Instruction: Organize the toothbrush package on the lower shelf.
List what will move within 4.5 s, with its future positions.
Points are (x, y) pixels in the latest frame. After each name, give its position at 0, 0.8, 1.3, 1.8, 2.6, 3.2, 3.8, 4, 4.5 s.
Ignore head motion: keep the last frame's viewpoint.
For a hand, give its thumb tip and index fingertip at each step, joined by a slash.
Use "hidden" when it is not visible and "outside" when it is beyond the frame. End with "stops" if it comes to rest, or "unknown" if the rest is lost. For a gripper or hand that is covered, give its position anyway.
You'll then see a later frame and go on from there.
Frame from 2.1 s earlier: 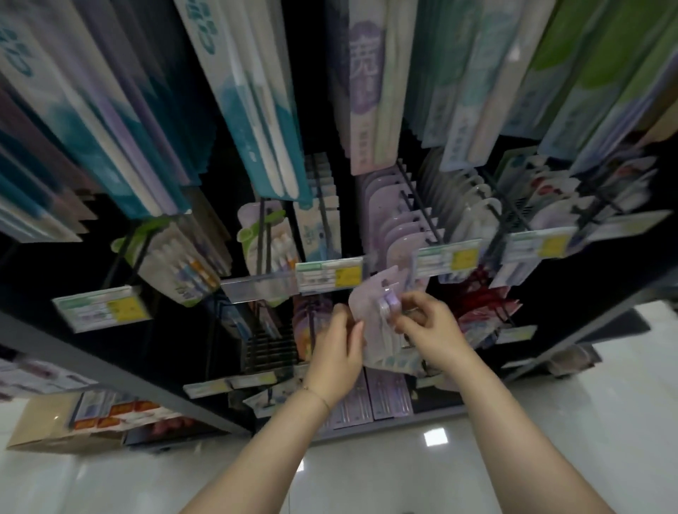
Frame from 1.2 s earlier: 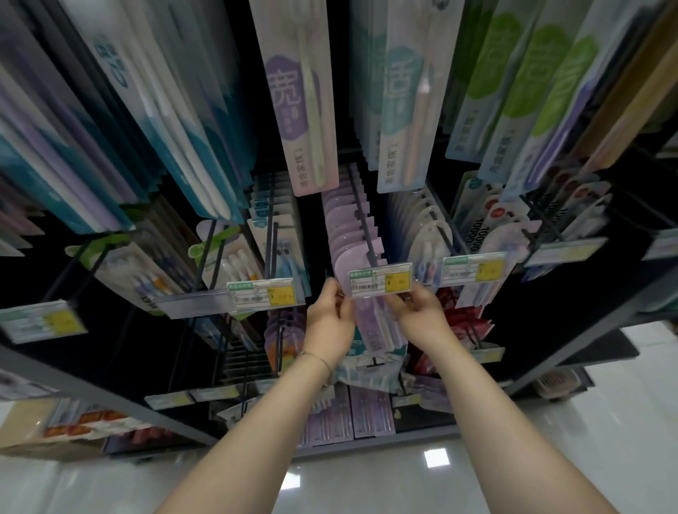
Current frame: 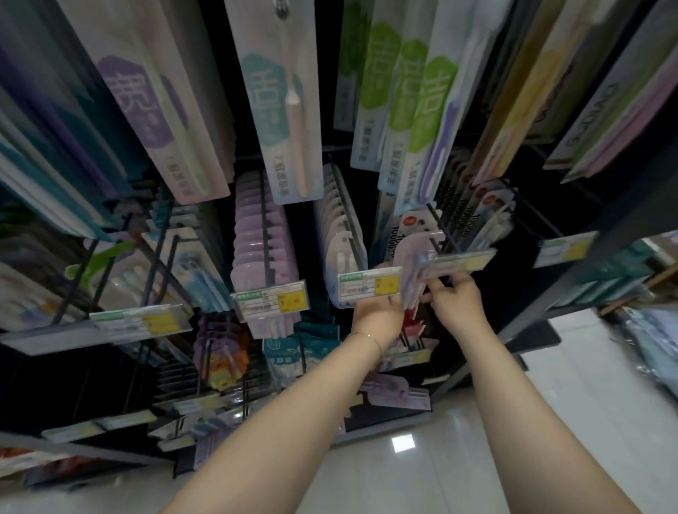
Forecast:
pink toothbrush pack: (414, 269) (394, 308) (320, 343) (288, 322) (273, 317) stops
rounded white and blue toothbrush pack: hidden (418, 256) (418, 256) (418, 256) (418, 256) (418, 256) (410, 262) (412, 264) (430, 312)
left hand: (389, 288)/(384, 294) (370, 296)/(372, 297) (299, 338)/(300, 338) (263, 314)/(269, 308) (276, 352)/(274, 359) (357, 339)/(360, 331) (404, 275)/(395, 255) (410, 261)/(400, 259) (416, 283)/(422, 292)
right hand: (428, 274)/(429, 269) (399, 296)/(409, 283) (317, 326)/(318, 316) (297, 308)/(303, 294) (329, 310)/(330, 305) (376, 306)/(377, 303) (425, 268)/(427, 251) (427, 269)/(431, 252) (443, 284)/(448, 282)

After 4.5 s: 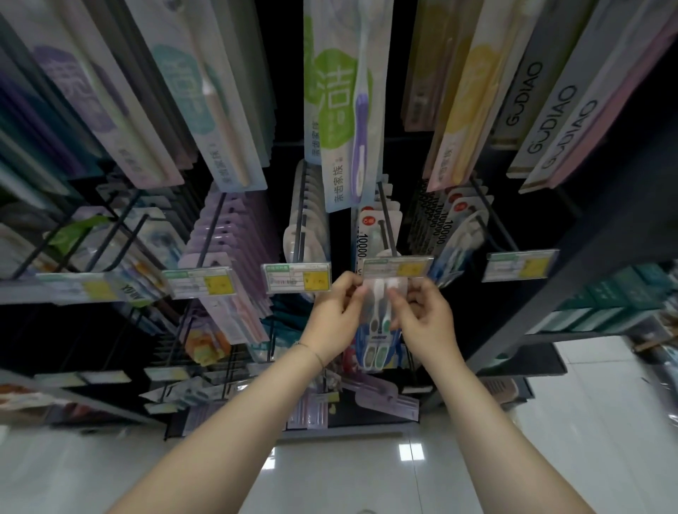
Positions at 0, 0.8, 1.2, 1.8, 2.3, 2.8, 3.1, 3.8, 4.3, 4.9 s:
rounded white and blue toothbrush pack: (378, 316) (316, 319) (315, 317) (310, 276) (308, 269) (308, 269) (308, 269) (308, 269) (308, 269) hidden
rounded white and blue toothbrush pack: (458, 249) (458, 249) (458, 249) (458, 249) (458, 249) (460, 246) (466, 270) (478, 332) (368, 330) (305, 309)
left hand: (364, 285)/(368, 295) (295, 290)/(295, 274) (293, 293)/(300, 276) (298, 294)/(290, 287) (385, 297)/(391, 296) (449, 251)/(444, 232) (458, 252)/(461, 254) (465, 294)/(469, 304) (348, 309)/(354, 316) (283, 289)/(293, 291)
right hand: (391, 289)/(396, 288) (306, 297)/(307, 285) (314, 294)/(313, 281) (308, 272)/(311, 260) (412, 282)/(405, 281) (460, 275)/(462, 277) (483, 252)/(485, 240) (493, 300)/(503, 292) (364, 308)/(374, 296) (302, 291)/(301, 273)

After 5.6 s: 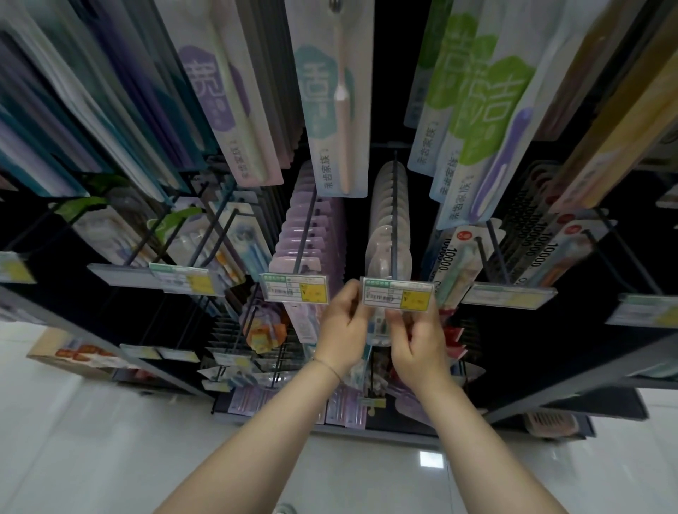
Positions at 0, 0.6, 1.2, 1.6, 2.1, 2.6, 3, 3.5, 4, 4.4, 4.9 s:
white Gudiao twin toothbrush pack: (461, 263) (461, 263) (461, 263) (464, 266) (470, 290) (481, 353) (547, 375) (618, 355) (647, 348) (648, 351) (633, 341)
left hand: (377, 290)/(382, 288) (373, 285)/(365, 278) (426, 320)/(431, 310) (465, 285)/(442, 254) (454, 281)/(447, 270) (468, 314)/(465, 328) (524, 334)/(526, 348) (610, 313)/(597, 307) (600, 301)/(613, 270) (603, 293)/(608, 271) (596, 291)/(599, 266)
right hand: (391, 307)/(395, 288) (385, 286)/(399, 264) (462, 300)/(461, 293) (474, 274)/(481, 261) (489, 275)/(483, 276) (520, 317)/(501, 324) (575, 333)/(557, 335) (635, 324)/(622, 315) (643, 315)/(641, 312) (640, 314)/(642, 312) (626, 313)/(619, 298)

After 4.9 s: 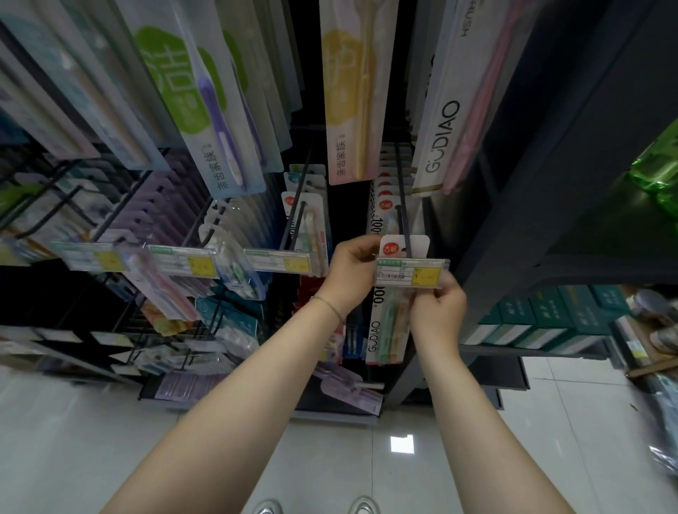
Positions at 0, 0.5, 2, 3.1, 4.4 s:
white Gudiao twin toothbrush pack: (394, 299) (396, 254) (394, 237) stops
white Gudiao twin toothbrush pack: (307, 230) (307, 230) (297, 306) (397, 309) (398, 305)
left hand: (395, 259)/(399, 237) (332, 268)/(334, 270) (274, 277)/(286, 272) (399, 268)/(401, 243) (405, 263)/(411, 254)
right hand: (421, 279)/(408, 264) (412, 261)/(402, 253) (308, 269)/(294, 266) (412, 282)/(411, 270) (416, 279)/(412, 266)

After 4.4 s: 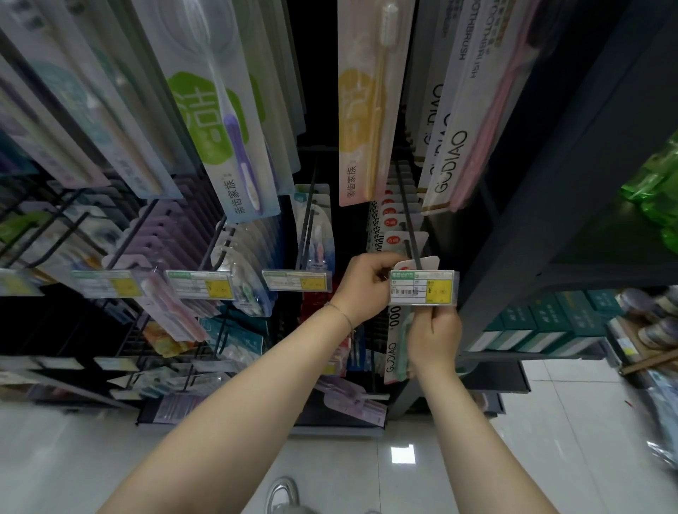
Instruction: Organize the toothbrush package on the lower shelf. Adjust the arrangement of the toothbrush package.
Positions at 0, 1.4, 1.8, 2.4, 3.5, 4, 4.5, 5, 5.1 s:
white Gudiao twin toothbrush pack: (408, 318) (408, 287) stops
rounded white and blue toothbrush pack: (317, 242) (313, 242) (311, 261) (308, 332) (227, 320) (233, 296) stops
left hand: (414, 277)/(419, 268) (314, 239)/(305, 225) (305, 254)/(301, 257) (282, 295)/(289, 312) (202, 290)/(213, 290) (214, 287)/(212, 284) (275, 325)/(276, 333) (312, 257)/(304, 241) (307, 239)/(292, 227)
right hand: (425, 292)/(418, 279) (326, 237)/(333, 221) (327, 240)/(323, 247) (328, 286)/(321, 298) (253, 293)/(236, 293) (254, 289)/(244, 279) (299, 284)/(295, 282) (332, 249)/(338, 234) (330, 242)/(337, 226)

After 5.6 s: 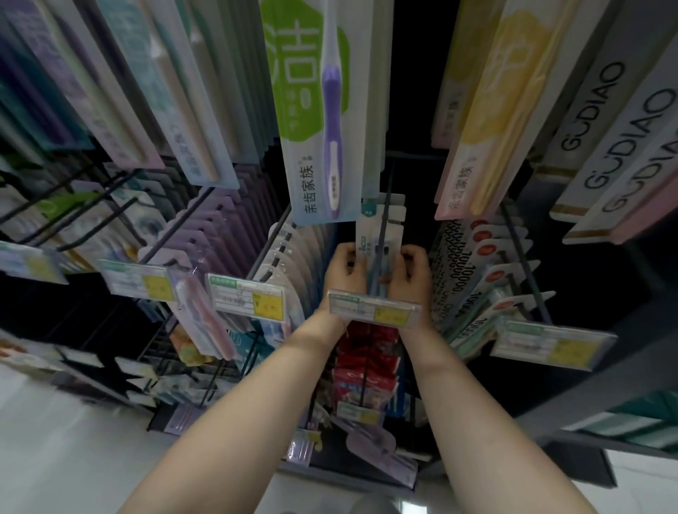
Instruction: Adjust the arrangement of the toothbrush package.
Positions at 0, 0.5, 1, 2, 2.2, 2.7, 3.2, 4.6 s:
white and teal toothbrush pack: (378, 260) (368, 269) (356, 312) (188, 408) (106, 407) (23, 400) (79, 334) (113, 257)
left hand: (361, 255)/(363, 250) (359, 268)/(356, 273) (351, 314)/(352, 298) (189, 386)/(188, 395) (116, 381)/(113, 391) (33, 378)/(37, 384) (88, 324)/(92, 325) (123, 329)/(118, 341)
right hand: (399, 255)/(394, 252) (390, 260)/(385, 262) (375, 304)/(372, 298) (231, 399)/(211, 396) (159, 392)/(133, 398) (74, 384)/(53, 383) (115, 321)/(101, 319) (123, 319)/(127, 322)

